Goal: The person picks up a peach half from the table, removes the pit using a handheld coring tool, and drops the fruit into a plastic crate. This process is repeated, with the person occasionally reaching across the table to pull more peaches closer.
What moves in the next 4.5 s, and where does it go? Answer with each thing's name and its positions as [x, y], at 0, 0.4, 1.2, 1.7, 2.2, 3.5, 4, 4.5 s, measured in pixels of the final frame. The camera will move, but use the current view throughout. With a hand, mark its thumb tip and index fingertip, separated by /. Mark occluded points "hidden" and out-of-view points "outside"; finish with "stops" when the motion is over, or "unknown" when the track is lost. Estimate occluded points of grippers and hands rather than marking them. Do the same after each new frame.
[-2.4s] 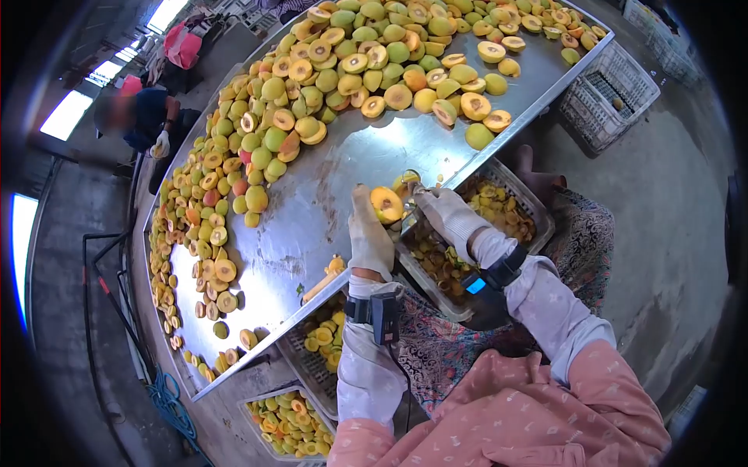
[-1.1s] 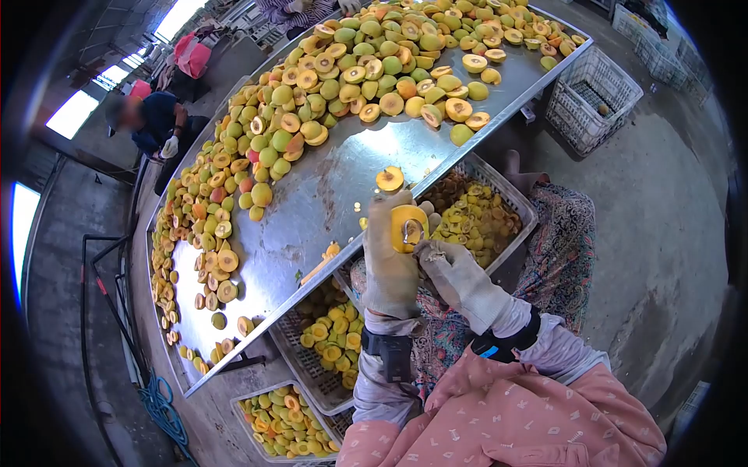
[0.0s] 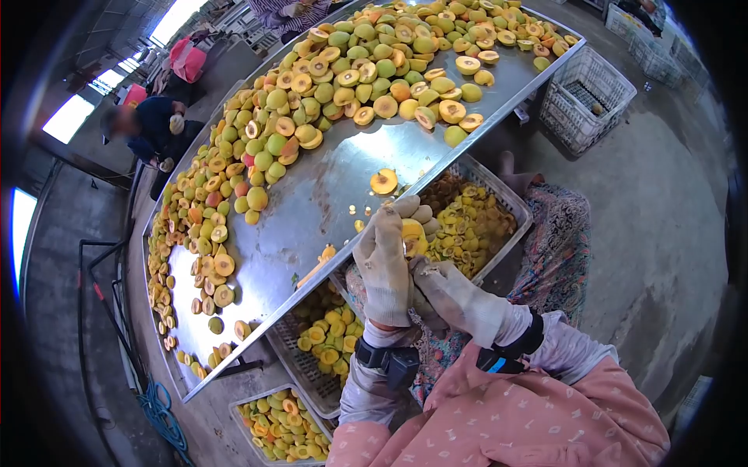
green-handled coring tool: [414, 259] [428, 281] [437, 263] [469, 238] [414, 252] [443, 255] [453, 245] [448, 249]
yellow peach half: [413, 237] [423, 233] [350, 273] hidden hidden hidden hidden hidden
yellow peach half: [383, 181] [383, 181] [383, 181] [388, 179] [410, 226] [361, 253] hidden hidden
yellow-green peach half: [257, 197] [257, 197] [257, 197] [257, 197] [257, 197] [257, 197] [257, 197] [291, 200]
left hand: [385, 209]/[413, 203] [399, 207]/[427, 212] [339, 260]/[343, 252] [392, 177]/[376, 173] [397, 214]/[421, 210] [336, 239]/[358, 232] [260, 252]/[252, 249] [300, 201]/[289, 190]
right hand: [421, 269]/[407, 288] [442, 259]/[440, 299] [443, 240]/[449, 287] [477, 226]/[473, 257] [417, 264]/[408, 266] [448, 235]/[451, 275] [449, 228]/[448, 246] [437, 252]/[439, 258]

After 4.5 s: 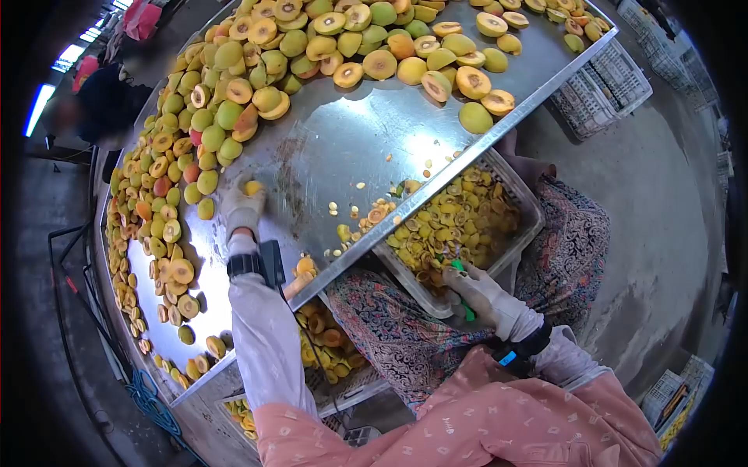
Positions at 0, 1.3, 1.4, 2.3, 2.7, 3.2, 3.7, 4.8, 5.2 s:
green-handled coring tool: [457, 269] [450, 319] [450, 318] [489, 363] [490, 348] [474, 314] [478, 257] [460, 303] [478, 347]
yellow-green peach half: [251, 187] [452, 320] [452, 319] [486, 303] [493, 293] hidden hidden hidden hidden
yellow peach half: [348, 75] [348, 75] [348, 75] [348, 75] [348, 75] [348, 75] [350, 71] [502, 355] [498, 336]
left hand: [262, 188]/[248, 173] [422, 331]/[444, 291] [428, 323]/[448, 293] [485, 289]/[498, 279] [485, 282]/[505, 253] [352, 293]/[328, 276] [354, 74]/[331, 72] [478, 350]/[494, 273] [470, 302]/[497, 275]
right hand: [445, 274]/[444, 276] [443, 338]/[425, 339] [442, 336]/[422, 333] [497, 331]/[499, 378] [504, 317]/[507, 372] [481, 296]/[494, 339] [482, 251]/[472, 274] [465, 321]/[447, 319] [495, 350]/[469, 373]

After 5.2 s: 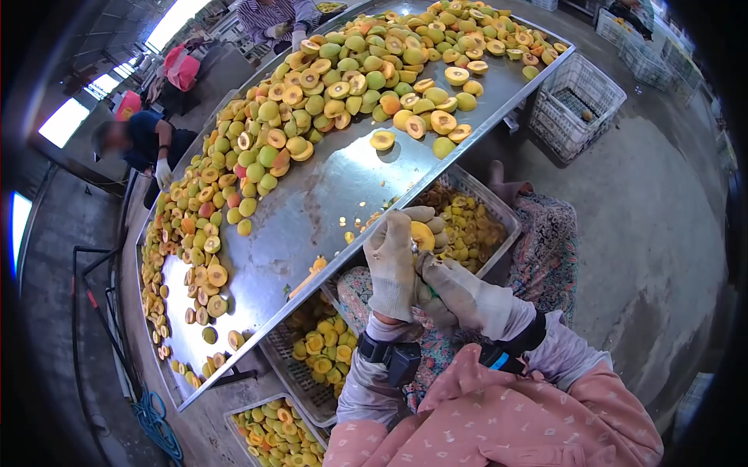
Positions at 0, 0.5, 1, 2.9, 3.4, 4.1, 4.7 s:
green-handled coring tool: [417, 259] [427, 261] [434, 210] [447, 261] [468, 250] [443, 245] [433, 268]
yellow peach half: [420, 236] [380, 242] hidden hidden hidden hidden hidden
yellow peach half: [382, 140] [382, 140] [382, 140] [388, 249] hidden hidden hidden
yellow peach half: [415, 126] [415, 126] [415, 126] [415, 126] [419, 120] [429, 225] [417, 251]
left hand: [394, 209]/[425, 213] [366, 229]/[380, 228] [377, 139]/[358, 134] [382, 242]/[389, 233] [413, 132]/[411, 119] [440, 223]/[438, 204] [393, 239]/[419, 228]
right hand: [426, 255]/[420, 291] [437, 236]/[443, 279] [442, 236]/[433, 228] [450, 242]/[459, 282] [463, 244]/[451, 253] [439, 280]/[436, 248] [427, 288]/[431, 264]

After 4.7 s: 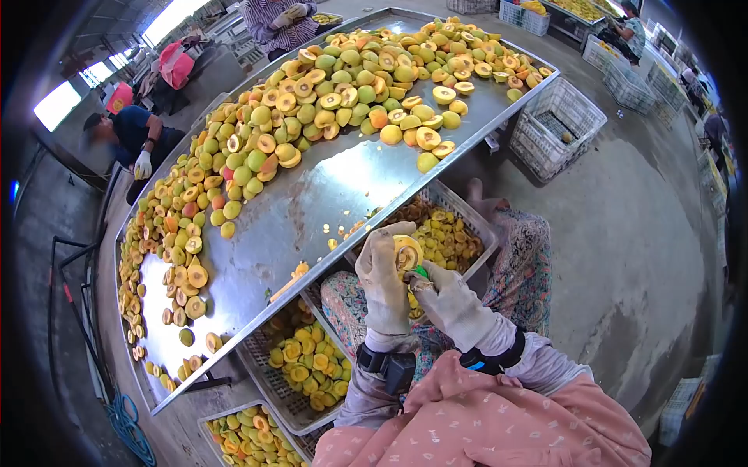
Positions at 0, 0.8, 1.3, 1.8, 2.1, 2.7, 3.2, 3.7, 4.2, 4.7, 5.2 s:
green-handled coring tool: [417, 271] [423, 257] [422, 255] [417, 259] [413, 259] [420, 261] [444, 234] [443, 222] [414, 243] [415, 255] [405, 254]
yellow peach half: [404, 252] [406, 243] [412, 236] [412, 239] [413, 239] [414, 239] hidden hidden hidden hidden hidden
orange-skinned peach half: [378, 118] [378, 118] [378, 118] [378, 118] [378, 118] [378, 118] [378, 118] [375, 148] [412, 215] [407, 230] [401, 225]
left hand: [384, 238]/[407, 230] [387, 216]/[410, 225] [384, 216]/[415, 213] [389, 216]/[413, 210] [392, 216]/[415, 215] [404, 223]/[419, 219] [361, 164]/[356, 153] [378, 155]/[378, 143] [398, 199]/[412, 195] [375, 204]/[407, 208] [393, 222]/[395, 201]
right hand: [411, 290]/[415, 267] [421, 266]/[423, 258] [413, 271]/[414, 264] [416, 275]/[410, 271] [414, 264]/[405, 281] [425, 246]/[432, 279] [443, 225]/[447, 245] [445, 214]/[441, 237] [416, 254]/[411, 249] [413, 270]/[409, 259] [405, 264]/[396, 272]

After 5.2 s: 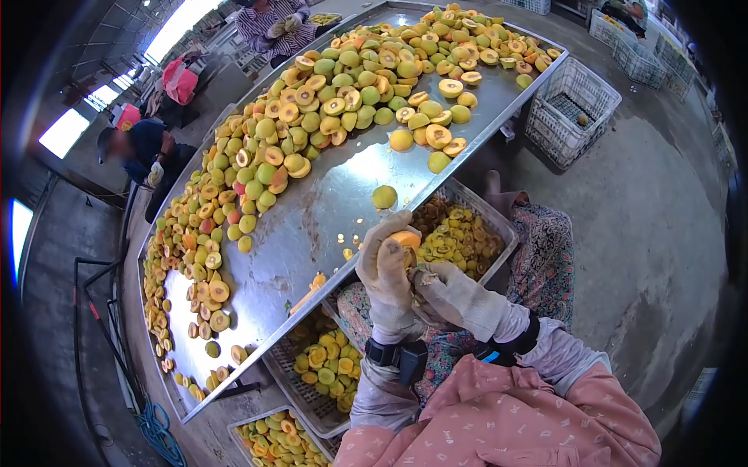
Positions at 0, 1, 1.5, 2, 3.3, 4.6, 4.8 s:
green-handled coring tool: [415, 269] [445, 264] [454, 250] [417, 261] [413, 284] [431, 302] [429, 279]
orange-skinned peach half: [404, 244] [319, 307] hidden hidden hidden hidden hidden
green-skinned peach half: [383, 196] [383, 196] [393, 185] [409, 239] [410, 272] [411, 272] hidden
left hand: [395, 245]/[398, 216] [329, 287]/[325, 287] [396, 188]/[384, 176] [359, 220]/[415, 215] [385, 246]/[421, 243] [403, 260]/[400, 251] [309, 304]/[297, 303]
right hand: [414, 279]/[407, 287] [446, 248]/[451, 282] [454, 240]/[450, 265] [422, 271]/[417, 265] [414, 286]/[416, 308] [437, 275]/[446, 317] [433, 259]/[443, 298]

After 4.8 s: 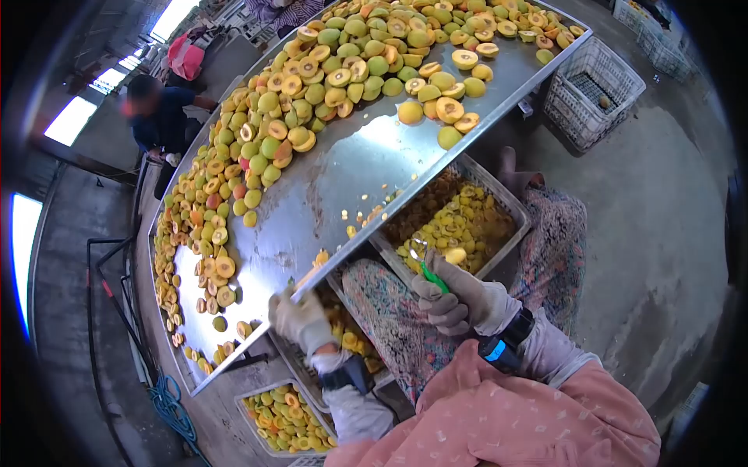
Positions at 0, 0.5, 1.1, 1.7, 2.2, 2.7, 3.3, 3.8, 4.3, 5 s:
green-handled coring tool: [428, 270] [471, 233] [438, 227] [424, 254] [429, 261] [430, 239] [424, 251] [424, 265] [419, 265] [424, 288]
yellow-skinned peach half: [409, 112] [415, 111] [419, 213] [423, 239] [418, 240] [413, 238] [424, 239] [417, 250] [421, 248] [335, 285]
left hand: [308, 284]/[296, 284] [422, 120]/[411, 99] [388, 193]/[427, 181] [393, 224]/[421, 207] [402, 227]/[423, 214] [401, 208]/[415, 211] [389, 217]/[428, 210] [380, 229]/[420, 220] [387, 223]/[424, 221] [331, 276]/[332, 270]
right hand: [434, 248]/[441, 292] [468, 224]/[463, 244] [440, 239]/[434, 251] [424, 265]/[421, 266] [425, 262]/[413, 283] [436, 253]/[430, 254] [423, 265]/[422, 259] [418, 279]/[422, 273] [419, 269]/[409, 282] [428, 267]/[434, 311]

